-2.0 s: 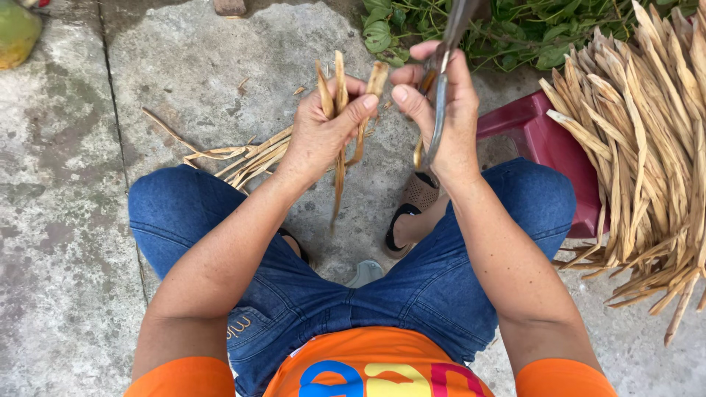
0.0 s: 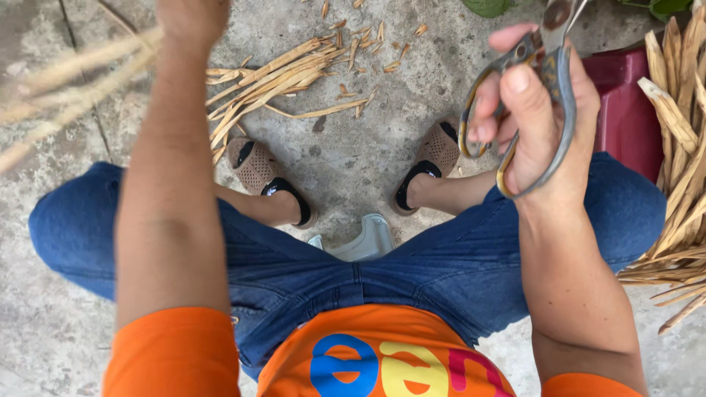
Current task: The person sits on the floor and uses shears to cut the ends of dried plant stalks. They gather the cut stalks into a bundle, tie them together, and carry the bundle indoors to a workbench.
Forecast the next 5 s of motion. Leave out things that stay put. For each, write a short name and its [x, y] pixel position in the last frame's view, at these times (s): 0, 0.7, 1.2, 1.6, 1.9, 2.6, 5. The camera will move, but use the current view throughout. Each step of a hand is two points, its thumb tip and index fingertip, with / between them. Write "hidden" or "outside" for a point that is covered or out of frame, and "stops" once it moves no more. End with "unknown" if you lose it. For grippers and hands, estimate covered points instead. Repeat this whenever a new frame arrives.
metal shears: [543, 61] [499, 42] outside outside outside [389, 63] [540, 92]
small bundle of dried stalks: hidden [236, 94] outside [356, 67] [360, 50] [311, 68] [148, 81]
right hand: [512, 77]/[498, 58] [459, 74]/[458, 55] [468, 12]/outside [426, 22]/outside [419, 32]/outside [347, 122]/[394, 33] [483, 104]/[512, 71]

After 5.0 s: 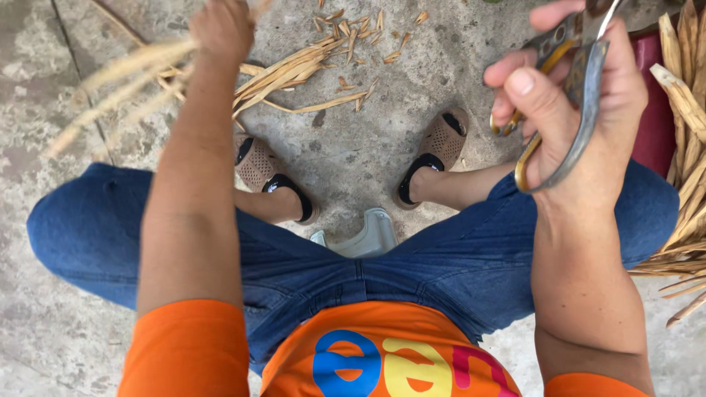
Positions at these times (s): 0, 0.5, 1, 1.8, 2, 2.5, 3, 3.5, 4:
metal shears: [576, 55] [547, 34] [534, 31] outside outside outside [524, 1] [440, 39] [435, 48]
small bundle of dried stalks: [154, 66] [237, 108] [287, 6] [383, 66] [378, 60] [354, 70] [377, 45] [357, 54] [360, 53]
left hand: [259, 26]/[239, 15] [287, 71]/[280, 66] outside [430, 66]/[430, 45] [415, 63]/[416, 45] [389, 53]/[381, 33] [411, 36]/[406, 15] [396, 21]/outside [402, 23]/[401, 13]
right hand: [512, 70]/[543, 34] [480, 79]/[505, 39] [475, 62]/[503, 17] [448, 41]/outside [439, 35]/outside [392, 34]/outside [451, 59]/outside [399, 110]/[445, 19] [392, 108]/[446, 24]

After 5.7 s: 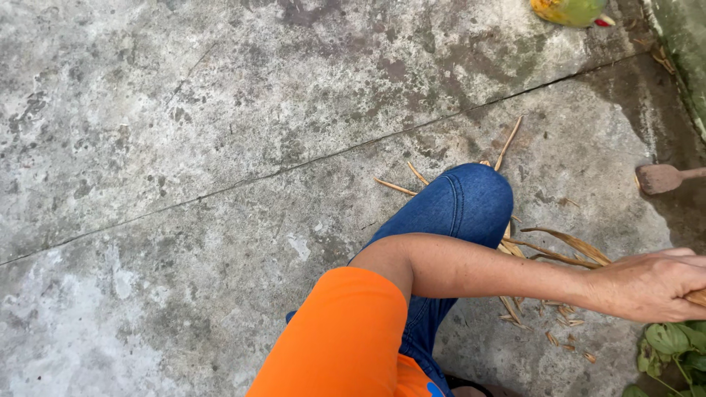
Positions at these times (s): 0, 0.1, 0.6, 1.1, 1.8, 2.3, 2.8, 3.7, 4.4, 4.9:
small bundle of dried stalks: [618, 270] [616, 265] [669, 249] [500, 163] [460, 222] [589, 273] [623, 380] outside outside [668, 367]
left hand: outside/[695, 299] outside [703, 275]/outside [535, 221]/[536, 221] [495, 251]/[499, 242] [622, 293]/[630, 290] outside/[646, 395] outside outside [703, 395]/outside

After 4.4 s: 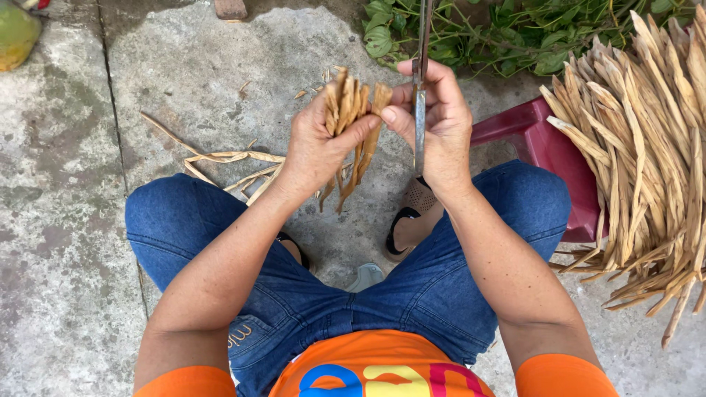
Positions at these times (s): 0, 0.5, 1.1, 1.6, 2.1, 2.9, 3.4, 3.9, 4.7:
metal shears: [420, 75] [379, 109] [376, 109] [377, 111] [401, 99] [450, 104] [464, 95] [476, 118] [471, 112]
small bundle of dried stalks: [349, 124] [323, 112] [325, 111] [324, 110] [330, 111] [216, 62] [192, 141] [178, 185] [254, 194]
left hand: [373, 119]/[363, 101] [344, 94]/[342, 86] [347, 93]/[343, 87] [347, 93]/[345, 81] [353, 95]/[356, 84] [210, 31]/[207, 10] unknown
right hand: [381, 112]/[405, 67] [355, 158]/[381, 96] [349, 153]/[377, 101] [352, 144]/[370, 102] [369, 122]/[382, 85] [441, 89]/[438, 77] [459, 64]/[450, 65] [458, 120]/[470, 90] [430, 144]/[448, 112]

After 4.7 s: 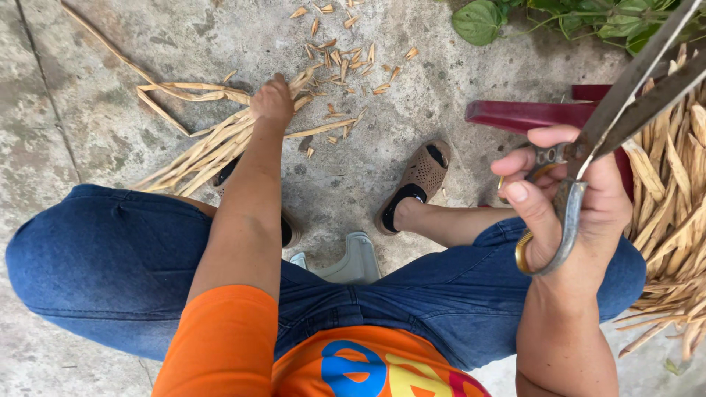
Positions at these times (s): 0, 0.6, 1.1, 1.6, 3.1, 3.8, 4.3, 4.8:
metal shears: [582, 152] [601, 93] [522, 98] [455, 112] [436, 124] [456, 100] [521, 100] [599, 147]
small bundle of dried stalks: [232, 130] [373, 92] [389, 140] [354, 109] [367, 115] [367, 110] [293, 55] [257, 60]
left hand: [285, 93]/[276, 84] [412, 94]/[418, 79] [421, 139]/[421, 128] [398, 96]/[401, 81] [403, 106]/[402, 90] [402, 108]/[404, 90] [305, 26]/[316, 19] unknown
right hand: [504, 179]/[541, 135] [512, 118]/[582, 65] [440, 130]/[504, 68] [403, 166]/[459, 85] [389, 174]/[432, 111] [404, 141]/[436, 91] [464, 121]/[502, 84] [536, 163]/[568, 128]

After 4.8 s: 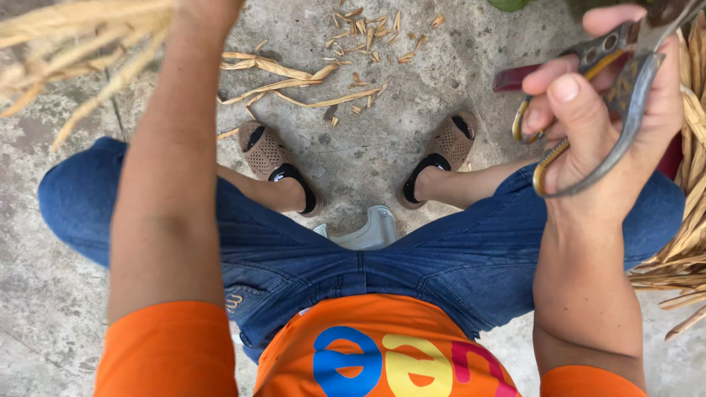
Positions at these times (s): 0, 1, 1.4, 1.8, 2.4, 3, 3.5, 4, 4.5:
metal shears: [629, 55] [581, 36] [570, 2] outside outside [563, 11] [549, 31] [524, 18] [442, 40]
small bundle of dried stalks: [281, 13] [248, 36] [375, 27] [433, 87] [406, 64] [396, 66] [402, 73] [378, 55] [369, 42]
right hand: [557, 78]/[595, 44] [511, 77]/[541, 40] [484, 47]/outside [514, 11]/outside [503, 20]/outside [470, 56]/outside [456, 69]/[519, 6] [444, 73]/outside [398, 111]/[454, 19]

